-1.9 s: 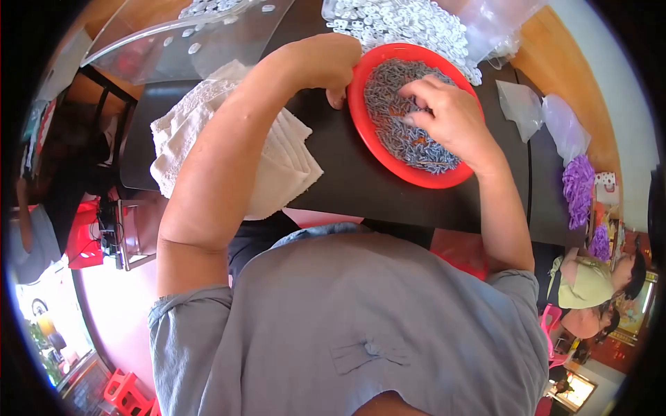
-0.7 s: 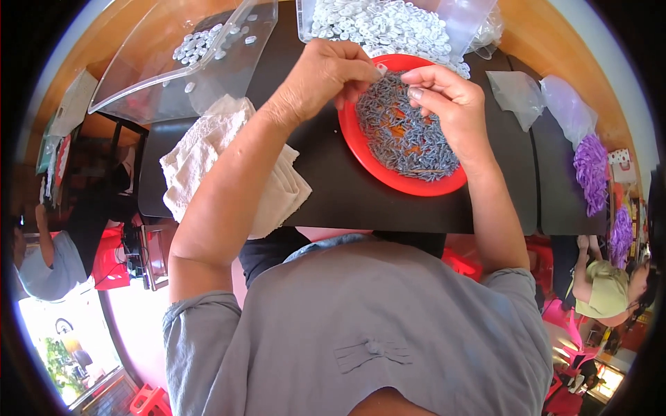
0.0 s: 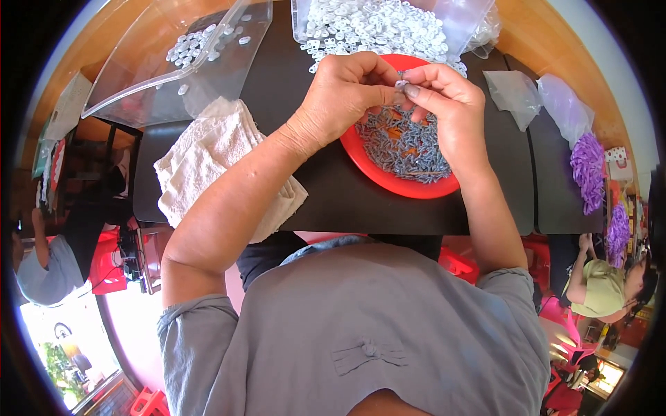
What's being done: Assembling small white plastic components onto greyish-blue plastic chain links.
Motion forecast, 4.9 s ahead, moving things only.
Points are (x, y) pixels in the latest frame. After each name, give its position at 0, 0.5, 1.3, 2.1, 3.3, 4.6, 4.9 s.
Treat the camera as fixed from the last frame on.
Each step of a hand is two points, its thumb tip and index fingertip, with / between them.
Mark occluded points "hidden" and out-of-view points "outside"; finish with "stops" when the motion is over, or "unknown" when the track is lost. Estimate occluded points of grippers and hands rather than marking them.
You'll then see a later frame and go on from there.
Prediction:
short greyish-blue plastic chain: (401, 76) (401, 77) (407, 74) (408, 80) (413, 81) (409, 88) (408, 93)
left hand: (399, 93)/(393, 91) (390, 73)/(390, 80) (398, 84)/(396, 81) (400, 82)/(399, 87) (405, 84)/(400, 93) (403, 88)/(403, 96) (400, 91)/(401, 98)
right hand: (410, 87)/(405, 78) (417, 85)/(412, 74) (412, 88)/(404, 81) (422, 84)/(415, 73) (428, 84)/(425, 72) (423, 89)/(419, 84) (419, 93)/(417, 89)

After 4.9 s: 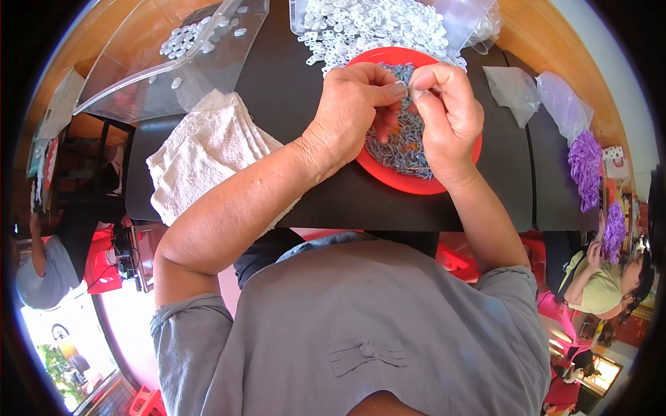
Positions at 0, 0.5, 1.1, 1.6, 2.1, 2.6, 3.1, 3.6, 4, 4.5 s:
small white plastic piece: (402, 84) (395, 70) (401, 78) (404, 85) (401, 84) (401, 83) (397, 85) (391, 75) (394, 75) hidden
short greyish-blue plastic chain: (409, 87) (404, 75) (407, 80) (408, 92) (409, 89) (409, 90) (403, 94) (401, 78) (400, 75) (398, 88)
left hand: (401, 85)/(401, 92) (396, 73)/(392, 81) (399, 79)/(396, 86) (404, 85)/(400, 90) (399, 83)/(396, 90) (401, 84)/(397, 90) (399, 85)/(395, 92) (393, 76)/(390, 85) (394, 80)/(390, 86) (396, 75)/(395, 83)
right hand: (420, 87)/(419, 83) (418, 84)/(415, 66) (422, 83)/(412, 72) (416, 85)/(402, 73) (424, 84)/(412, 79) (423, 84)/(416, 80) (416, 88)/(408, 84) (415, 75)/(408, 66) (407, 75)/(403, 78) (407, 75)/(402, 83)

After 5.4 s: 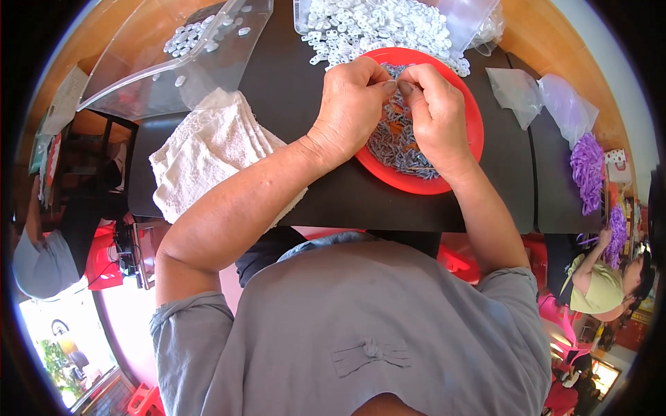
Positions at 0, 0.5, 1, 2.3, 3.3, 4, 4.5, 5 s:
left hand: (392, 84)/(389, 90) (390, 82)/(387, 89) (391, 84)/(388, 88) (393, 100)/(388, 100) (389, 70)/(388, 79) (391, 65)/(390, 73) stops
right hand: (407, 82)/(406, 81) (409, 85)/(404, 76) (414, 91)/(402, 81) (357, 47)/(356, 44) (415, 67)/(411, 64) (417, 66)/(412, 59) stops

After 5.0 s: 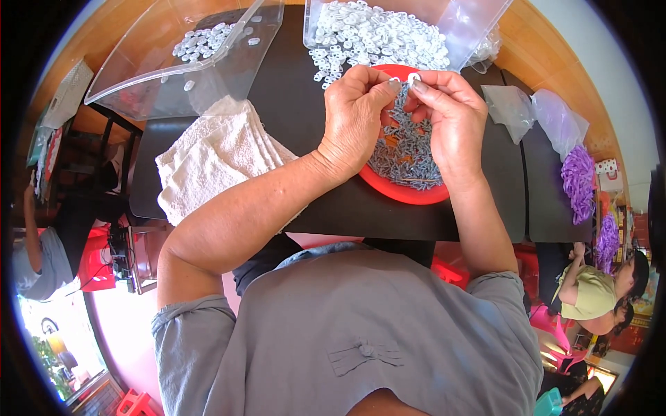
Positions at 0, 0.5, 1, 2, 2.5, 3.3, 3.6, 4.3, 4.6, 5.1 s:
left hand: (397, 82)/(394, 90) (396, 88)/(394, 94) (398, 89)/(396, 95) (401, 96)/(399, 104) (405, 91)/(401, 98) (390, 83)/(389, 95) (393, 87)/(391, 97) stops
right hand: (422, 84)/(418, 75) (421, 85)/(417, 78) (415, 87)/(411, 82) (426, 81)/(420, 77) (417, 90)/(413, 91) (415, 87)/(408, 85) (421, 83)/(414, 73) stops

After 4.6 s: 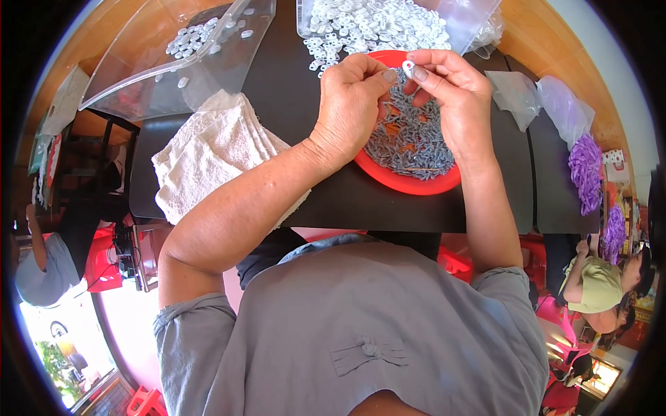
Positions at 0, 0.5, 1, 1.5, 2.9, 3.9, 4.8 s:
small white plastic piece: (409, 68) (413, 67) (402, 71) (414, 78) (406, 78) (398, 77) (387, 83)
left hand: (393, 76)/(388, 85) (395, 75)/(390, 86) (398, 75)/(393, 86) (418, 86)/(402, 79) (404, 87)/(399, 93) (401, 79)/(396, 86) (388, 86)/(387, 94)
right hand: (416, 70)/(410, 58) (422, 69)/(414, 58) (415, 73)/(408, 62) (430, 73)/(417, 65) (417, 78)/(407, 75) (420, 76)/(416, 69) (409, 89)/(403, 83)

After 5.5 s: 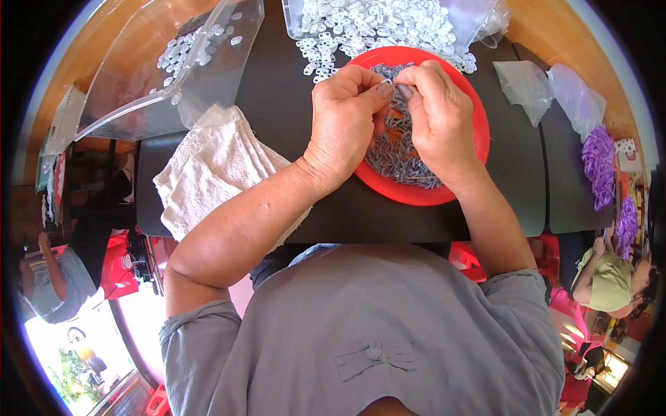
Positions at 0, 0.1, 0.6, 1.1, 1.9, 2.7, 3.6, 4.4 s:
short greyish-blue plastic chain: hidden hidden hidden (395, 86) (404, 86) (399, 92) (398, 103) (403, 106)
small white plastic piece: (389, 83) (388, 84) (393, 78) (409, 72) (415, 66) (411, 69) stops
left hand: (389, 87)/(386, 96) (389, 89)/(386, 97) (388, 83)/(386, 93) (385, 78)/(387, 88) (393, 78)/(394, 89) (393, 77)/(392, 87) (392, 77)/(393, 85) (400, 78)/(397, 82)
right hand: (413, 88)/(405, 81) (412, 90)/(405, 83) (415, 83)/(410, 78) (416, 74)/(408, 67) (422, 70)/(415, 62) (424, 72)/(414, 56) (416, 74)/(403, 63) (419, 72)/(406, 71)

